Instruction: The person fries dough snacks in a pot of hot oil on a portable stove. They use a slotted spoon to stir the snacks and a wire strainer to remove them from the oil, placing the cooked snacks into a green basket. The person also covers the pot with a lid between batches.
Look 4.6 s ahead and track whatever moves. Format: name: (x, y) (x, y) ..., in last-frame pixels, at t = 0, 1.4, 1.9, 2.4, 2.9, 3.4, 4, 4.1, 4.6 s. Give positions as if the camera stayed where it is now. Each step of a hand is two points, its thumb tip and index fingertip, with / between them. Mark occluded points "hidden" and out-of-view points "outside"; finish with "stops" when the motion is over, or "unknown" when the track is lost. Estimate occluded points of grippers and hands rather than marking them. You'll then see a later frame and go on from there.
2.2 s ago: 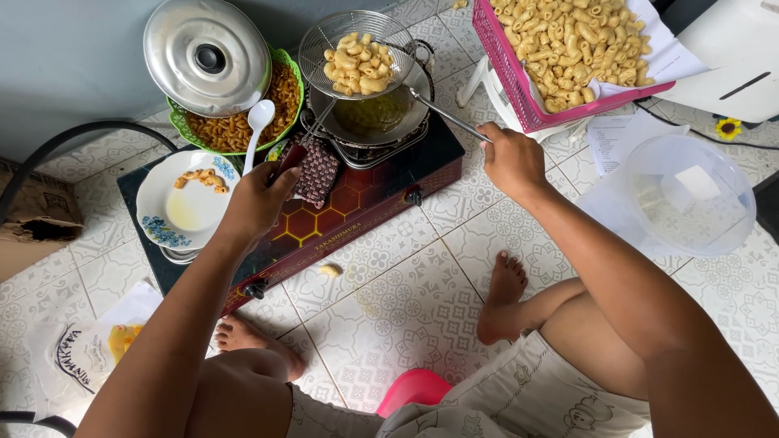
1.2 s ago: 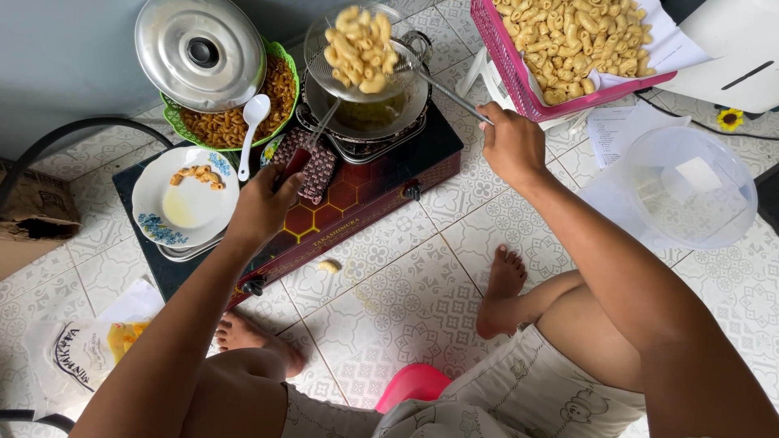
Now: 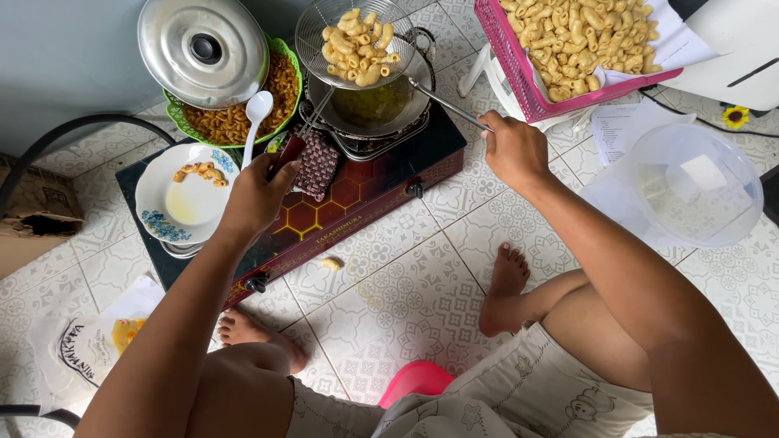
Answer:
metal slotted spatula: (433, 96) (441, 88) (434, 96) (437, 86) (444, 74) (440, 87) (438, 89) (437, 83) (431, 88)
right hand: (488, 133)/(482, 124) (492, 126)/(487, 115) (487, 129)/(480, 120) (491, 127)/(484, 116) (492, 117)/(486, 105) (490, 125)/(483, 116) (485, 124)/(479, 116) stops

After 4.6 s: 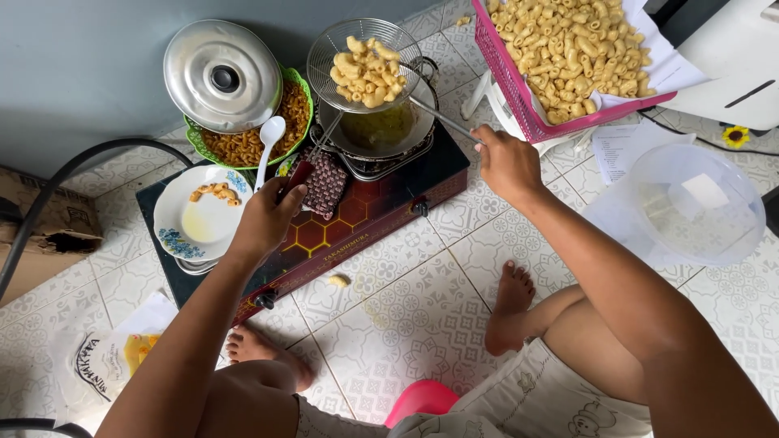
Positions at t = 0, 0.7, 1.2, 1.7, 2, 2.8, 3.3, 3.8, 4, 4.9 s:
wire strainer with red handle: (359, 75) (358, 85) (361, 76) (364, 69) (361, 69) (362, 79) (367, 70) (361, 92) (362, 72) (361, 77)
metal slotted spatula: (435, 113) (437, 103) (435, 113) (434, 102) (436, 108) (438, 111) (453, 108) (439, 119) (445, 108) (438, 113)
left hand: (300, 187)/(295, 185) (311, 192)/(304, 191) (311, 187)/(305, 186) (314, 186)/(306, 183) (310, 187)/(303, 183) (310, 193)/(304, 189) (314, 191)/(308, 189) (319, 197)/(313, 196) (310, 188)/(305, 185) (308, 190)/(303, 188)

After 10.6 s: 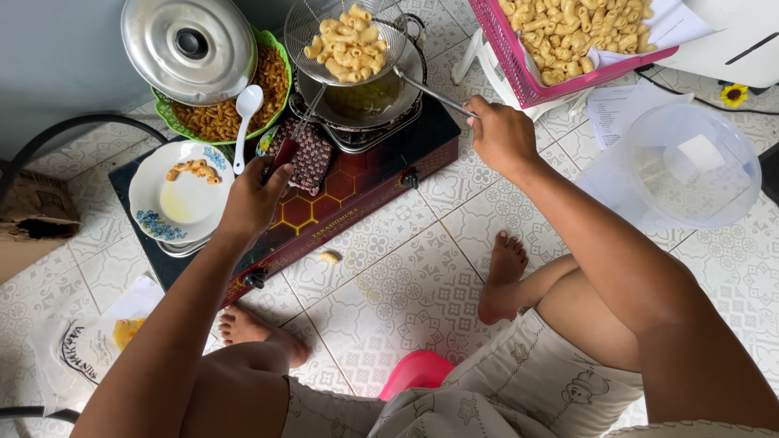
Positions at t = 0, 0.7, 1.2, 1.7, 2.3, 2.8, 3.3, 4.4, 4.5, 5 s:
wire strainer with red handle: (341, 47) (338, 30) (341, 53) (350, 47) (339, 45) (345, 46) (346, 39) (328, 44) (327, 45) (269, 78)
metal slotted spatula: (422, 88) (425, 57) (430, 81) (431, 87) (423, 86) (435, 72) (435, 68) (417, 65) (417, 68) (424, 53)
left hand: (284, 168)/(280, 164) (285, 168)/(276, 160) (291, 175)/(286, 172) (291, 168)/(287, 164) (283, 167)/(277, 162) (282, 166)/(278, 163) (288, 168)/(283, 162) (298, 171)/(292, 169) (295, 169)/(289, 167) (305, 216)/(295, 212)
right hand: (473, 120)/(470, 114) (478, 98)/(472, 90) (480, 116)/(473, 107) (481, 122)/(477, 114) (480, 124)/(477, 116) (489, 113)/(484, 104) (487, 103)/(482, 96) (480, 105)/(473, 95) (479, 104)/(474, 96) (489, 93)/(484, 83)

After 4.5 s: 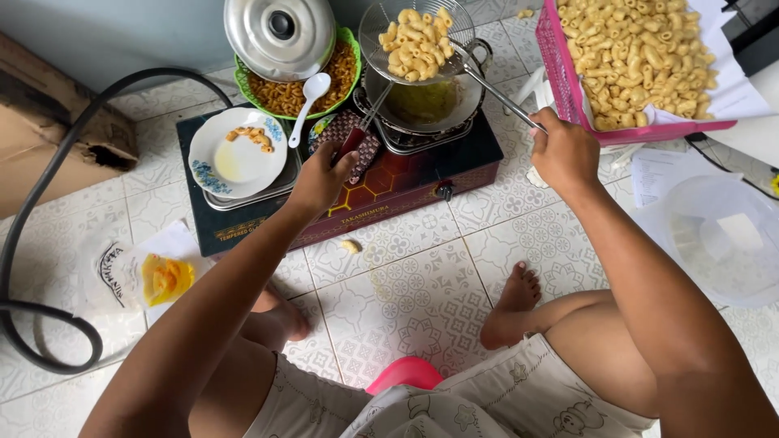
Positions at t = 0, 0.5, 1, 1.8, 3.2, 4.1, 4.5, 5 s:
wire strainer with red handle: (410, 49) (352, 66) (233, 163) (243, 149) (236, 149) stops
metal slotted spatula: (487, 86) (496, 75) (479, 77) (484, 80) (467, 76) (456, 78) stops
white plastic spoon: (309, 102) (309, 102) (309, 102) (309, 102) (321, 97) (325, 84) (330, 89) (334, 97)
left hand: (355, 151)/(347, 150) (356, 194)/(345, 191) (306, 225)/(294, 234) (368, 161)/(349, 175) (321, 129)/(300, 126) (321, 111)/(318, 102) (336, 118)/(323, 111) (334, 112)/(326, 115)
right hand: (537, 131)/(534, 123) (548, 124)/(545, 114) (532, 122)/(528, 116) (532, 126)/(531, 120) (519, 119)/(514, 113) (508, 120)/(505, 114) stops

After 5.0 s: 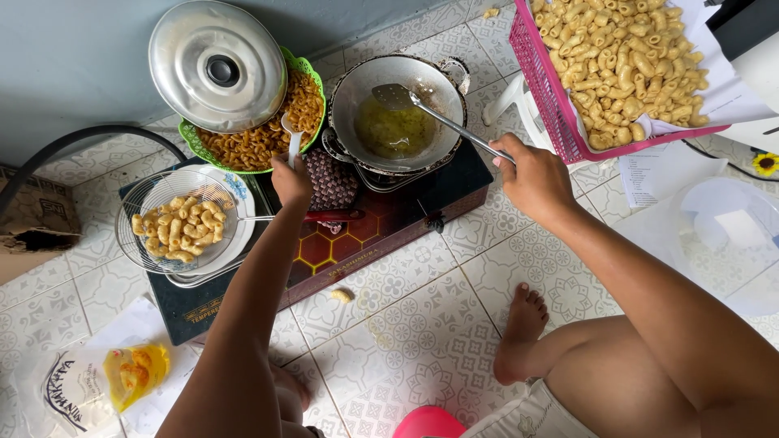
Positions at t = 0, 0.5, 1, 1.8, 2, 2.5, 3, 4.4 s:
metal slotted spatula: (437, 116) (442, 116) (437, 115) (442, 113) (455, 111) (469, 123) (484, 123) (440, 123)
white plastic spoon: (295, 136) (289, 133) (275, 138) (295, 121) (322, 117) (375, 128) (382, 105) (275, 140)
left hand: (297, 155)/(289, 158) (291, 164)/(281, 163) (285, 174)/(272, 169) (293, 162)/(283, 162) (310, 155)/(300, 152) (370, 150)/(357, 141) (370, 139)/(373, 127) (279, 185)/(258, 175)
right hand: (501, 161)/(495, 153) (505, 161)/(499, 153) (500, 160)/(493, 151) (505, 159)/(499, 148) (514, 157)/(506, 146) (517, 161)/(512, 151) (528, 162)/(523, 153) (494, 157)/(487, 148)

